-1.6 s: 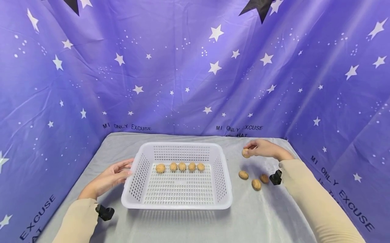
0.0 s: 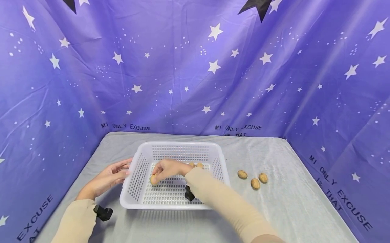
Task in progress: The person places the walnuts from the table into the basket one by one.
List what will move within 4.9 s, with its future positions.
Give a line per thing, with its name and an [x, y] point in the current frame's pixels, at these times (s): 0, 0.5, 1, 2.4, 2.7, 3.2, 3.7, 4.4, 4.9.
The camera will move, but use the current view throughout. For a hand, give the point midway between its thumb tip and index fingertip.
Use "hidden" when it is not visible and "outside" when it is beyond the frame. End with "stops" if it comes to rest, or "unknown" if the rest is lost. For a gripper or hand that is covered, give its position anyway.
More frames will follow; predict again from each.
brown walnut: [243, 174] [243, 174] [243, 174] [243, 174] [243, 174] [243, 174] [242, 173] [232, 152] [205, 151]
right hand: [155, 180] [153, 182] [155, 177] [213, 152] [229, 152] [242, 170] [243, 173] [233, 153] [206, 152]

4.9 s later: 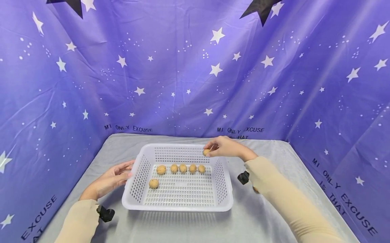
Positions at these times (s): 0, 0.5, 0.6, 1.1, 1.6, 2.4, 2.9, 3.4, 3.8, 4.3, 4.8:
brown walnut: [207, 153] [175, 167] [172, 171] [166, 181] [165, 185] stops
right hand: [207, 154] [176, 169] [173, 173] [166, 183] [166, 186] [178, 170] [201, 161] [234, 159] [256, 166] [266, 181] [266, 180]

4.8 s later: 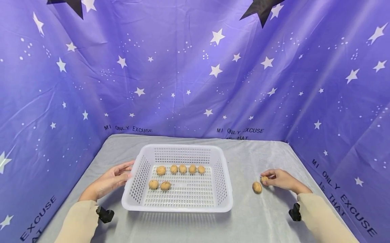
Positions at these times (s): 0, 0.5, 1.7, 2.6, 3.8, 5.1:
brown walnut: [264, 180] [256, 165] [194, 165] [178, 184] stops
right hand: [266, 180] [257, 165] [194, 166] [178, 186] [183, 173] [250, 172]

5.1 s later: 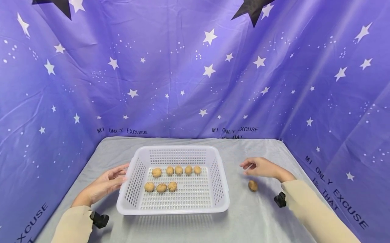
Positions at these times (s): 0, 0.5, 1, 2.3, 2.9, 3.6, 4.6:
brown walnut: [253, 186] [253, 185] [253, 185] [209, 162] [187, 174] [183, 183] [184, 184]
right hand: [245, 171] [253, 185] [253, 185] [209, 163] [186, 176] [182, 185] [191, 170]

